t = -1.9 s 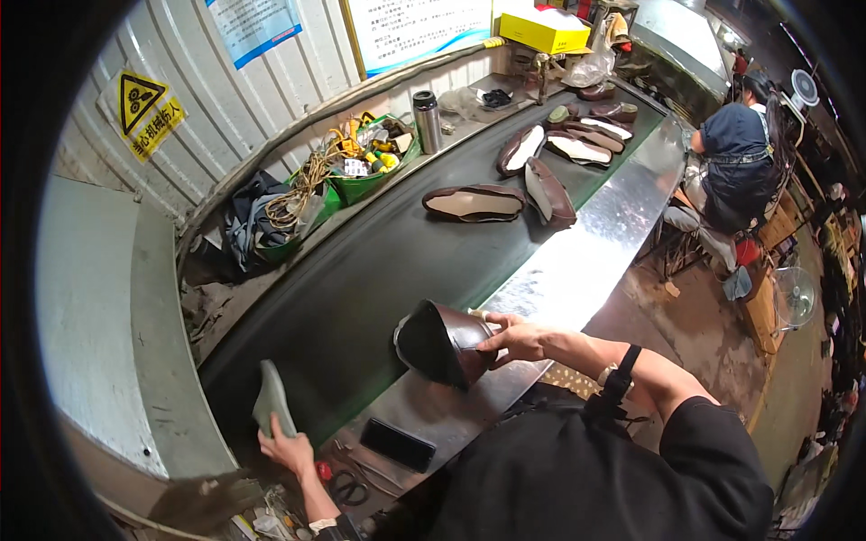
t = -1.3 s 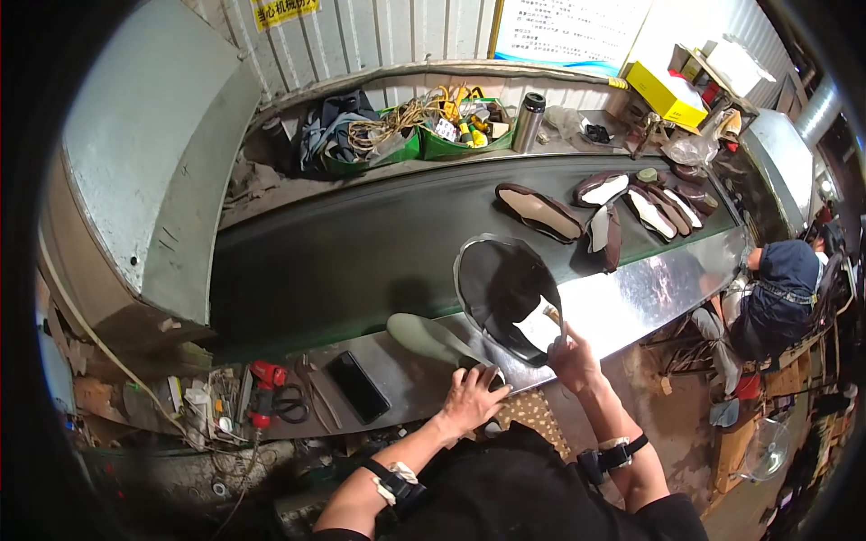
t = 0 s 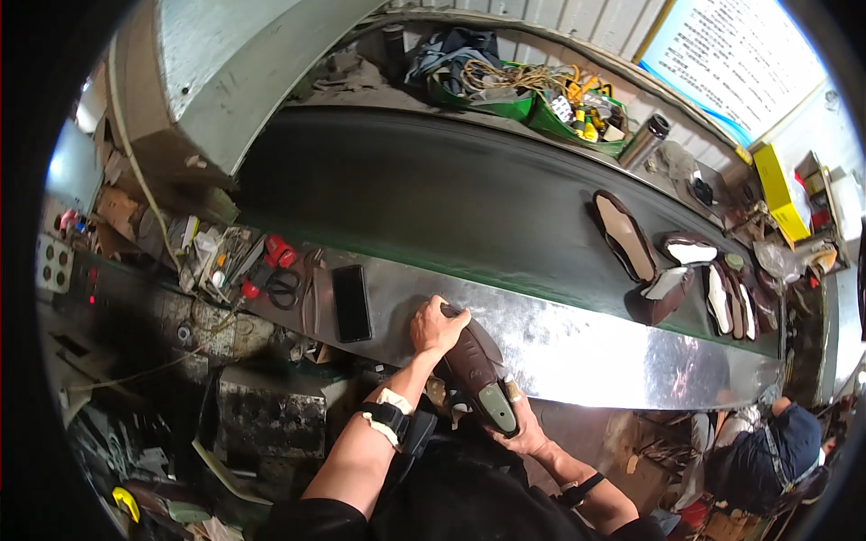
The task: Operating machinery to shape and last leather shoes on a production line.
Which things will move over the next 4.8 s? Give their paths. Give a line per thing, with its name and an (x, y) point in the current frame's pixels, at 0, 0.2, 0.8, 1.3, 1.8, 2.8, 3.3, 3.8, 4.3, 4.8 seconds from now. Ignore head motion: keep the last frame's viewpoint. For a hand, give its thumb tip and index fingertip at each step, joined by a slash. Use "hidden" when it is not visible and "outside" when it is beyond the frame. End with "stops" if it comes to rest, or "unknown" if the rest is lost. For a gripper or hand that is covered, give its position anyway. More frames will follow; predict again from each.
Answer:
brown leather shoe upper: (471, 362) (462, 366) (270, 481) outside (182, 529) (180, 501) stops
green shoe last: (497, 407) (486, 413) (321, 540) outside outside (215, 540) stops
left hand: (467, 313)/(443, 304) (451, 311)/(434, 314) (222, 411)/(231, 412) (210, 508)/(183, 519) (196, 532)/(198, 527) (203, 507)/(208, 498) (202, 507)/(210, 498) (205, 509)/(206, 499) (208, 511)/(211, 507) (207, 514)/(211, 509)
right hand: (489, 431)/(510, 380) (493, 422)/(510, 368) (306, 422)/(299, 382) (211, 501)/(202, 471) (190, 491)/(187, 469) (192, 472)/(191, 444) (193, 470)/(192, 448) (195, 477)/(193, 457) stops

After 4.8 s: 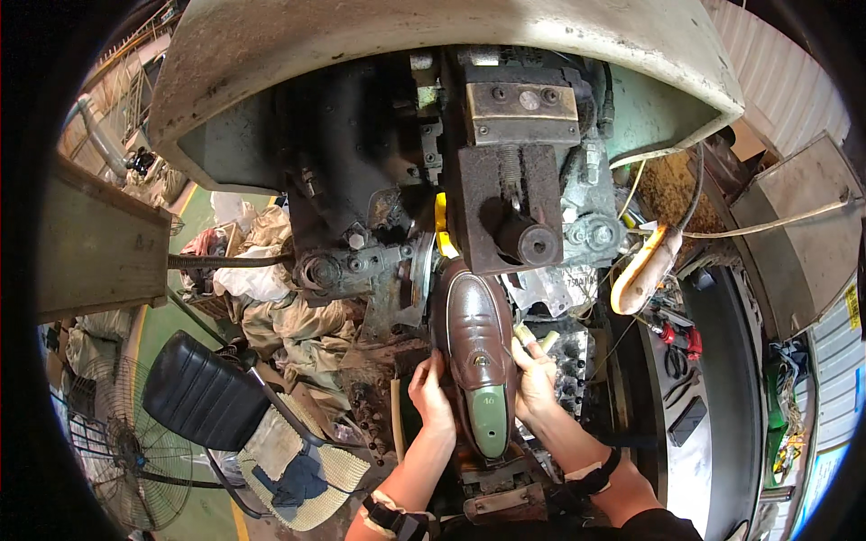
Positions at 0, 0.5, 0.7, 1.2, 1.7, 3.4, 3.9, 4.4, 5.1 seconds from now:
brown leather shoe upper: (474, 329) (477, 330) (482, 326) (479, 349) (479, 349) (479, 349) (479, 349) (479, 349) (505, 423)
green shoe last: (489, 419) (491, 419) (496, 417) (490, 419) (490, 419) (490, 419) (490, 419) (490, 419) (545, 487)
brown leather shoe on a green last: hidden hidden hidden hidden hidden (706, 496) (731, 539) stops
left hand: (432, 352)/(442, 355) (437, 351)/(445, 352) (429, 352)/(433, 351) (370, 404)/(356, 390) (466, 446)/(455, 420) (687, 473)/(678, 464) (591, 491)/(585, 479) (549, 539)/(554, 528) (459, 446)/(431, 406)
right hand: (513, 341)/(517, 325) (512, 336)/(519, 326) (523, 339)/(528, 330) (589, 370)/(583, 358) (610, 387)/(607, 367) (718, 512)/(719, 505) (733, 522)/(742, 522) (502, 446)/(538, 385) (524, 512)/(581, 429)

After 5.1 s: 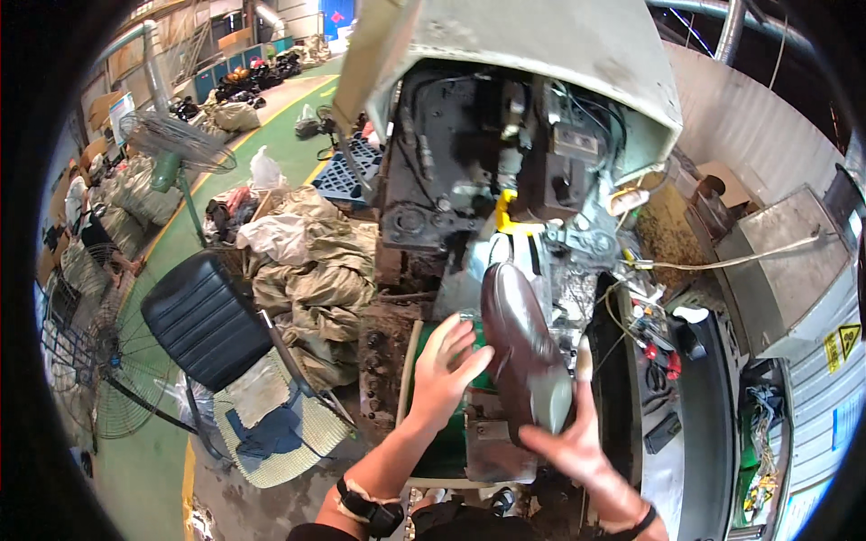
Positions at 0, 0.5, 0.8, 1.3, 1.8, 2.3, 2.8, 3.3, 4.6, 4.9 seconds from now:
brown leather shoe upper: (521, 341) (626, 450) (684, 473) (698, 531) stops
green shoe last: (549, 400) (634, 509) (687, 501) (696, 526) stops
black leather shoe upper: (687, 339) (687, 339) (687, 339) (687, 339) (692, 365) (680, 470) (682, 515) (680, 528) (633, 507) (650, 485)
green shoe last: (690, 314) (690, 314) (690, 314) (690, 314) (701, 345) (711, 382) (719, 424) (687, 497) (638, 536) (645, 524)
left hand: (482, 351)/(463, 319) (638, 410)/(635, 400) (677, 468)/(675, 460) (672, 433)/(670, 421) (697, 386)/(694, 382) (666, 346)/(667, 326) (690, 427)/(703, 432) (690, 485)/(679, 497) (666, 488)/(658, 480) (683, 454)/(675, 442)
right hand: (527, 430)/(582, 352) (592, 535)/(652, 492) (696, 509)/(687, 503) outside (696, 489)/(694, 491) (686, 492)/(677, 497) outside/(675, 534) outside outside (671, 493)/(660, 485)

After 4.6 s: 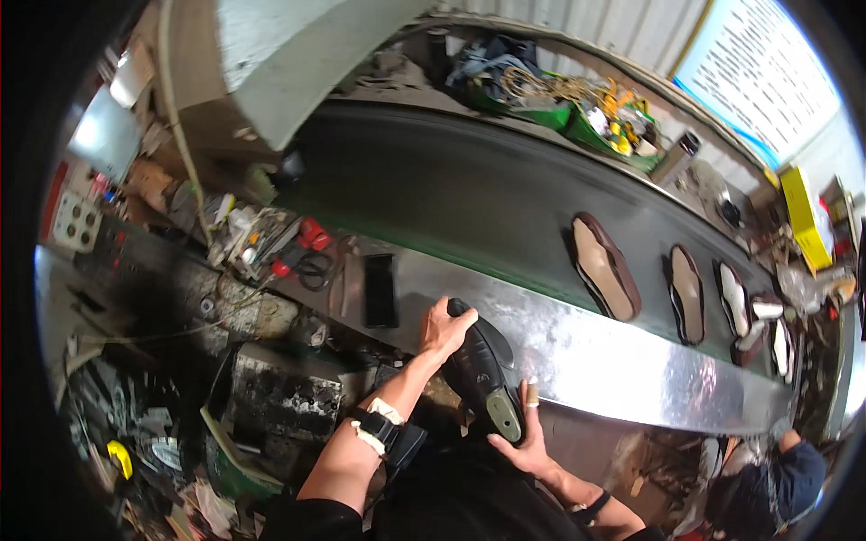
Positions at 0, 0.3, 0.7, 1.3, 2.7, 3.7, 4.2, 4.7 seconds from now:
black leather shoe upper: (476, 365) (412, 380) (242, 487) (171, 486) (184, 471) stops
green shoe last: (502, 413) (424, 467) outside (186, 539) (185, 508) stops
left hand: (475, 313)/(460, 311) (389, 326)/(379, 315) (190, 456)/(188, 450) (189, 503)/(193, 496) (201, 480)/(209, 477) (253, 530)/(258, 526) outside outside/(244, 537)
right hand: (493, 435)/(534, 384) (445, 369)/(442, 348) (270, 454)/(259, 435) (190, 473)/(188, 455) (191, 449)/(190, 426) (238, 374)/(233, 346) (206, 376)/(196, 353) (221, 383)/(223, 375)

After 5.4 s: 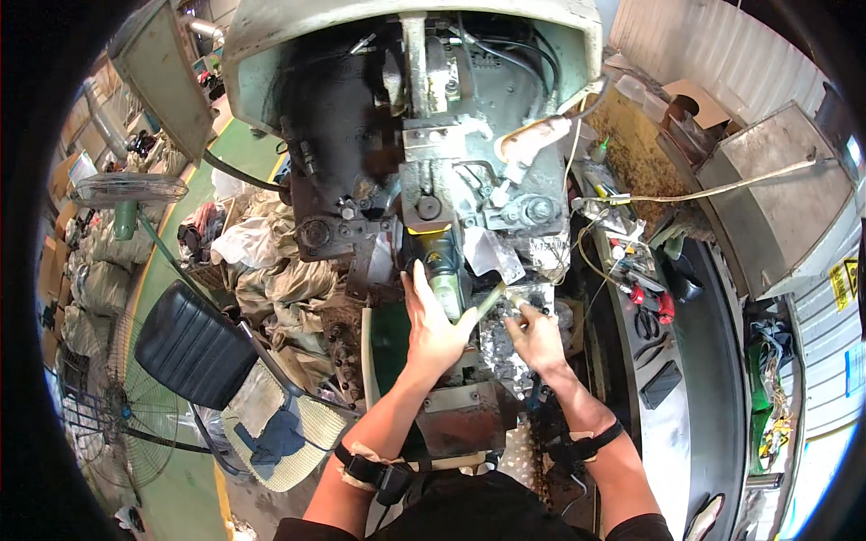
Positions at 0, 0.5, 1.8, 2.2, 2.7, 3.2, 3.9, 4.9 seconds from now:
black leather shoe upper: (437, 257) (437, 257) (437, 257) (437, 257) (437, 257) (438, 244) (553, 401) (699, 515)
green shoe last: (445, 296) (445, 296) (445, 296) (445, 296) (445, 296) (441, 291) (577, 485) (698, 518)
left hand: (472, 311)/(413, 264) (468, 308)/(411, 263) (464, 313)/(427, 262) (464, 313)/(422, 264) (459, 317)/(422, 271) (408, 313)/(400, 292) (562, 378)/(562, 352) (627, 399)/(624, 387)
right hand: (509, 322)/(515, 308) (507, 317)/(507, 310) (512, 312)/(515, 314) (519, 313)/(517, 305) (522, 316)/(527, 306) (431, 312)/(482, 242) (530, 510)/(609, 454) (702, 539)/outside

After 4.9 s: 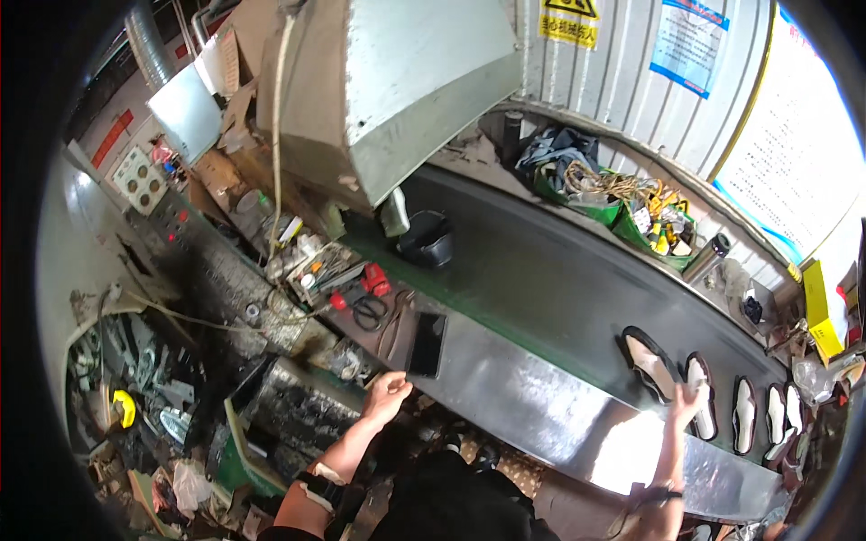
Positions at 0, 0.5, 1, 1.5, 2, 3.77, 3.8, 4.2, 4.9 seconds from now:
black leather shoe upper: (426, 239) (434, 243) (527, 342) (565, 384) (580, 404) (375, 439) (361, 444) (205, 468) (192, 431)
green shoe last: (394, 212) (394, 212) (381, 227) (470, 294) (508, 384) (410, 496) (397, 500) (249, 513) (224, 476)
left hand: (410, 385)/(404, 375) (463, 274)/(465, 267) (390, 237)/(362, 221) (464, 326)/(479, 310) (526, 407)/(521, 412) (336, 403)/(326, 399) (313, 403)/(305, 400) (177, 487)/(183, 475) (189, 466)/(196, 457)
right hand: (680, 382)/(699, 380) (550, 388)/(560, 376) (559, 361)/(559, 353) (592, 417)/(580, 405) (604, 447)/(607, 431) (398, 440)/(400, 413) (377, 441)/(377, 415) (220, 465)/(221, 466) (200, 436)/(202, 424)

